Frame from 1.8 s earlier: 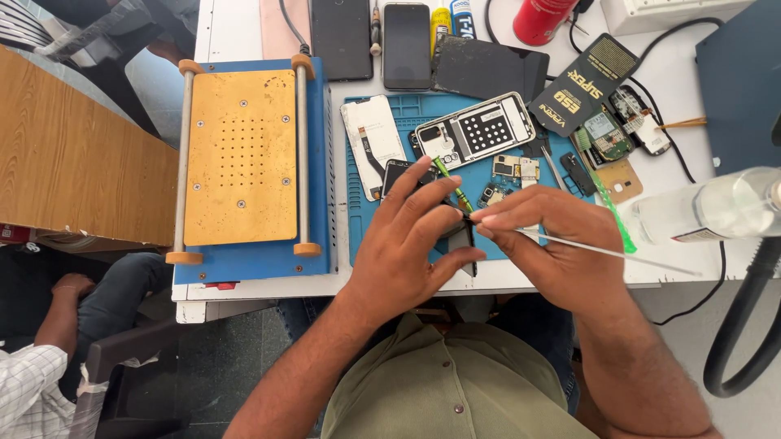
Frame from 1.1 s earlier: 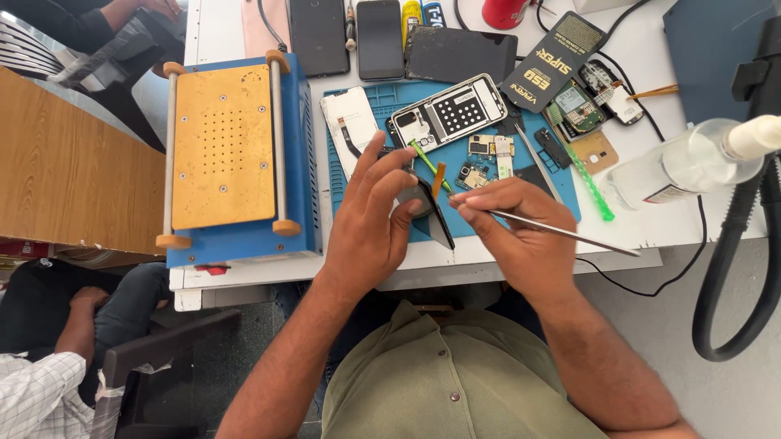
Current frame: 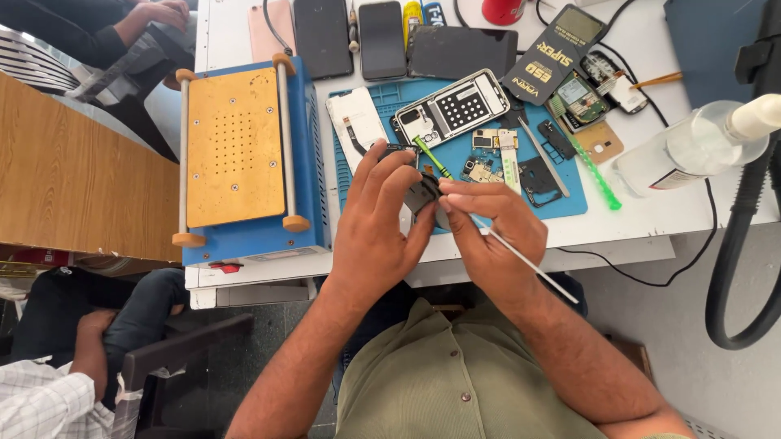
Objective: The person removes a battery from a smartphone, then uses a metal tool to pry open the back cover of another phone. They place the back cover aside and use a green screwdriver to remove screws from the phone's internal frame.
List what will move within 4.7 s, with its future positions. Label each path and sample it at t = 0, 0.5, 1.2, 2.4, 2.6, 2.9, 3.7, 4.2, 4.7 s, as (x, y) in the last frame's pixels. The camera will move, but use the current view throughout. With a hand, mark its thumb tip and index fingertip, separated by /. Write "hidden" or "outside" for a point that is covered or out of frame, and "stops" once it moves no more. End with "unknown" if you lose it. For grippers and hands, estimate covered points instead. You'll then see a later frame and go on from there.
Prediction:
black smartphone with exposed battery: (425, 195) (429, 199) (437, 213) (438, 215) (427, 205) (423, 206) (415, 213) (422, 217) (411, 207)
flat metal pry tool: (512, 250) (510, 246) (525, 238) (515, 227) (504, 223) (493, 244) (477, 247) (493, 246) (517, 230)
left hand: (428, 210)/(414, 175) (436, 214)/(421, 178) (442, 226)/(424, 186) (427, 206)/(421, 186) (419, 185)/(412, 179) (411, 192)/(404, 186) (408, 204)/(396, 200) (412, 204)/(405, 199) (380, 193)/(376, 190)
right hand: (445, 204)/(455, 198) (447, 201)/(458, 199) (450, 207)/(452, 200) (449, 210)/(459, 203) (440, 206)/(450, 200) (439, 221)/(447, 217) (435, 232)/(433, 226) (439, 234)/(439, 231) (447, 236)/(452, 224)

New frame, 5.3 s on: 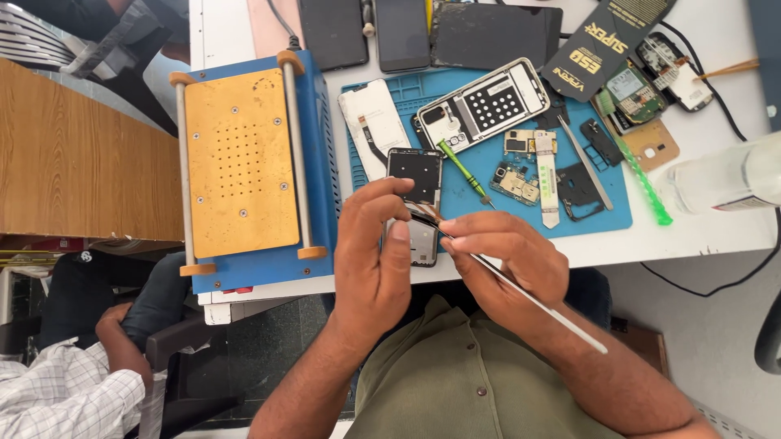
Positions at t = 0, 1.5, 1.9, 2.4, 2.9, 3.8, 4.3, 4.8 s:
black smartphone with exposed battery: (422, 221) (456, 244) (459, 231) (461, 227) (458, 216) stops
flat metal pry tool: (527, 295) (580, 301) (657, 153) (585, 185) stops
black ESD Super+ card: (603, 44) (603, 44) (603, 44) (603, 44) (604, 19) (547, 145) (478, 188) (468, 161)
left hand: (402, 223)/(407, 214) (438, 235)/(424, 236) (444, 223)/(430, 222) (439, 204)/(427, 204) (427, 191)/(419, 188) (430, 188)/(422, 182) (434, 188)/(428, 182) (437, 191)/(431, 182)
right hand: (446, 244)/(460, 237) (472, 270)/(489, 262) (592, 161)/(615, 191) (595, 74)/(633, 49) (569, 54)/outside (487, 206)/(525, 173) (474, 205)/(495, 190) (474, 210)/(479, 188)

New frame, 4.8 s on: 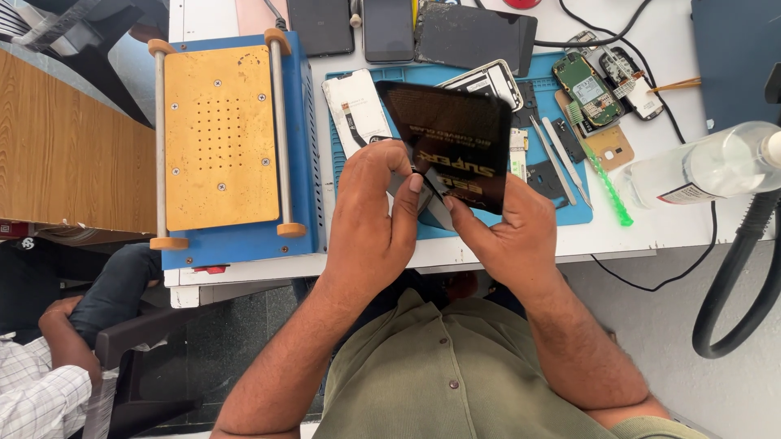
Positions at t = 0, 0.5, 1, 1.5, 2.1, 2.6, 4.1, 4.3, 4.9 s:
black smartphone with exposed battery: (432, 201) (432, 205) (437, 207) (429, 200) (468, 213) (488, 194) (509, 190) (505, 193) (500, 197)
black ESD Super+ card: (449, 144) (452, 135) (487, 217) (502, 231) (590, 205) (660, 125) (596, 145) (596, 149) (609, 138)
left hand: (415, 180)/(410, 171) (426, 182)/(415, 172) (426, 182)/(412, 172) (415, 176)/(401, 167) (477, 209)/(468, 190) (468, 209)/(465, 156) (236, 260)/(208, 242) (234, 258)/(210, 245) (261, 279)/(213, 274)
right hand: (449, 203)/(455, 181) (452, 207)/(456, 183) (459, 213)/(469, 206) (470, 232)/(473, 220) (487, 214)/(500, 198) (538, 195)/(546, 182) (569, 172)/(575, 167) (564, 174)/(576, 165) (556, 176)/(572, 163)

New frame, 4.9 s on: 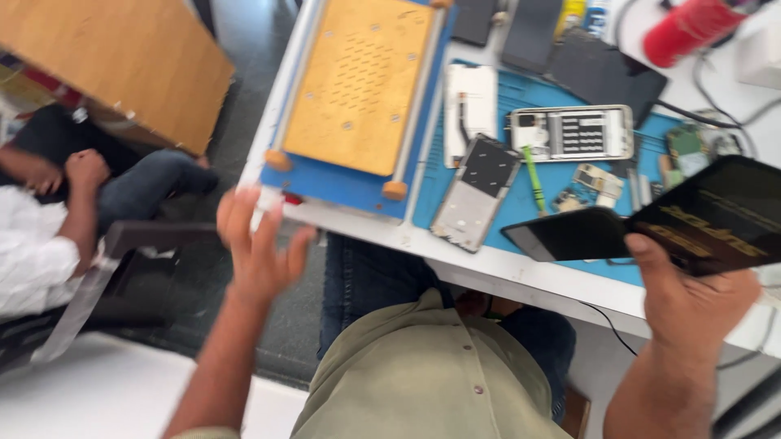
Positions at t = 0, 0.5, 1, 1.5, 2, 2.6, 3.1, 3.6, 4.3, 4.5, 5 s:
black smartphone with exposed battery: (567, 235) (591, 231) (568, 257) (565, 274) (550, 282) (544, 280) (544, 264) (528, 267) (506, 219) (506, 213) (508, 222)
black ESD Super+ card: (714, 217) outside outside (748, 173) (723, 165) (560, 266) (539, 305) (487, 324) (678, 177) (644, 182) (633, 182)
left hand: (312, 230)/(278, 207) (548, 264)/(558, 202) (571, 219)/(601, 258) (564, 243)/(584, 272) (556, 243)/(568, 284) (547, 231)/(578, 262) (542, 214)/(574, 240) (532, 206)/(565, 226) (485, 184)/(539, 204) (485, 177)/(538, 199) (491, 185)/(540, 206)
right hand: (634, 235)/(656, 228) (677, 230)/(707, 223) (663, 227)/(677, 211) (644, 229)/(632, 221) (631, 236)/(622, 211) (571, 250)/(557, 241) (550, 266)/(538, 261) (516, 287)/(500, 282) (636, 213)/(709, 208) (631, 207)/(707, 198) (633, 208)/(689, 199)

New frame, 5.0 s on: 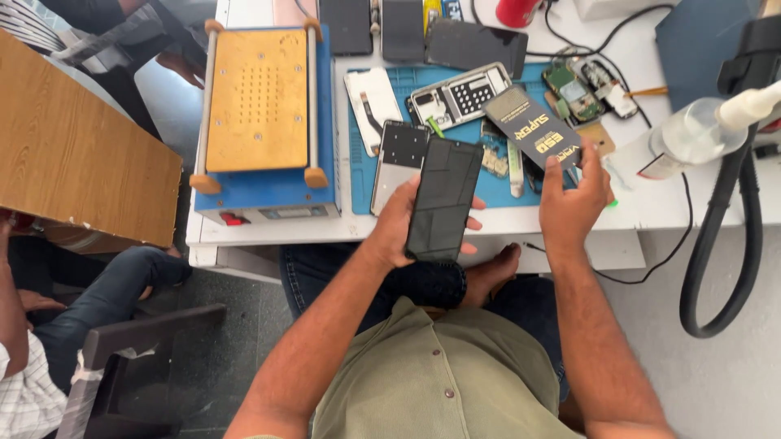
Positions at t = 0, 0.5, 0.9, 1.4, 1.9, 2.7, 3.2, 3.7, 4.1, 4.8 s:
black smartphone with exposed battery: (444, 200) (459, 190) (461, 202) (471, 196) (472, 173) (473, 174) (494, 180) (461, 182) (461, 138) (356, 241)
black ESD Super+ card: (535, 132) (517, 99) stops
left hand: (417, 172)/(468, 178) (445, 194)/(475, 174) (440, 193)/(483, 189) (451, 203)/(482, 185) (455, 185)/(473, 164) (488, 174)/(466, 147) (519, 181)/(475, 147) (449, 133)/(456, 137) (424, 124)/(432, 111) (422, 282)/(338, 196)
right hand: (546, 154)/(586, 131) (492, 190)/(505, 163) (488, 183)/(500, 157) (518, 184)/(510, 176) (498, 162)/(504, 150) (506, 139)/(509, 126) (544, 138)/(529, 122) (538, 157)/(537, 142) (509, 173)/(496, 154) (403, 217)/(389, 197)

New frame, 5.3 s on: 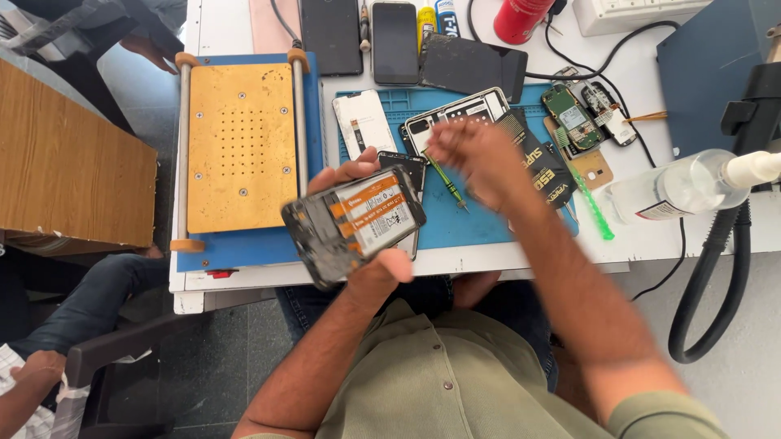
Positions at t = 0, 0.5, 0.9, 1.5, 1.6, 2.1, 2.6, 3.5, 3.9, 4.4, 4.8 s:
black smartphone with exposed battery: (354, 226) (390, 285) (384, 311) (349, 348) (348, 346) (348, 347) (403, 313) (407, 206) (395, 201) (428, 187) (428, 187)
black ESD Super+ card: (537, 161) (537, 161) (537, 161) (537, 161) (537, 161) (537, 161) (520, 158) (564, 83) stops
black and silver phone frame: (403, 183) (403, 183) (403, 183) (382, 202) (377, 200) (364, 170) stops
green screwdriver: (447, 180) (447, 180) (447, 180) (447, 180) (447, 180) (447, 180) (447, 180) (447, 180) (442, 167) (487, 195) (419, 227)
left hand: (408, 276)/(336, 173) (352, 303)/(399, 228) (353, 337)/(404, 264) (296, 423)/(371, 300) (297, 420)/(371, 299) (301, 409)/(373, 300) (337, 292)/(433, 261) (361, 175)/(424, 164) (349, 177)/(410, 159) (385, 167)/(438, 151) (385, 170)/(441, 154)
right hand: (445, 127)/(436, 127) (467, 99)/(454, 99) (503, 138)/(514, 111) (401, 266)/(407, 204) (398, 262)/(403, 203) (404, 232)/(415, 177) (520, 192)/(544, 149) (599, 78)/(607, 49) (448, 193)/(454, 181) (511, 215)/(543, 160) (464, 241)/(512, 194)

